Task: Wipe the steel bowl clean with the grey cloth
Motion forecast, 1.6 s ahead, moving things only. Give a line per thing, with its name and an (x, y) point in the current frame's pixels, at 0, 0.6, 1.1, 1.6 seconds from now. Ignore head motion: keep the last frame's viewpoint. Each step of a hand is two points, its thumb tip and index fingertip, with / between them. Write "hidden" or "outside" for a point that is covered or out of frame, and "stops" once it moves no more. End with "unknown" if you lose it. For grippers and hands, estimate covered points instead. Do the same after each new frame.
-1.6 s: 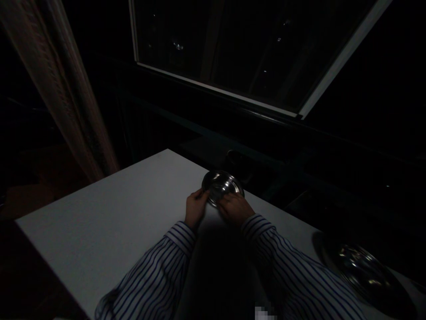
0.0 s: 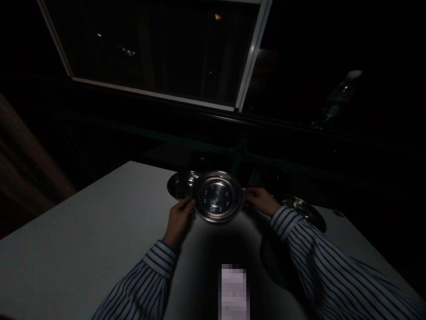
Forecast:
shallow steel bowl: (218, 196) (236, 216) (236, 220) (236, 220)
left hand: (196, 200)/(193, 195) (215, 214)/(215, 210) (215, 218)/(214, 214) (217, 220)/(215, 217)
right hand: (243, 198)/(240, 200) (260, 222)/(258, 227) (285, 236)/(279, 232) (290, 247)/(292, 251)

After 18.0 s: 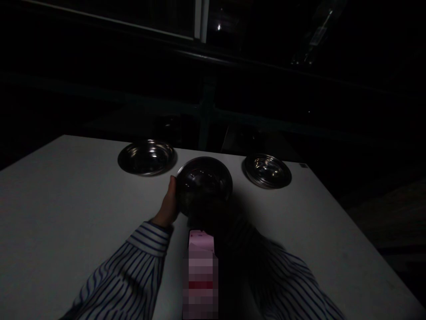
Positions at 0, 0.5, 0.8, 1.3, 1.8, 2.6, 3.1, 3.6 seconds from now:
dark grey cloth: (194, 204) (205, 208) (201, 211) (200, 213) (201, 207) (195, 211) (189, 202) (190, 206)
right hand: (194, 217)/(187, 205) (194, 218)/(188, 206) (187, 219)/(183, 206) (192, 216)/(185, 206) (195, 216)/(189, 207) (189, 218)/(183, 205) (184, 214)/(179, 201) (185, 213)/(180, 200)

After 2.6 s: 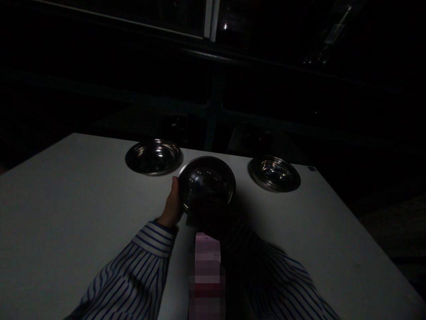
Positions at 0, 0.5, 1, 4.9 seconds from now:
dark grey cloth: (200, 212) (195, 203) stops

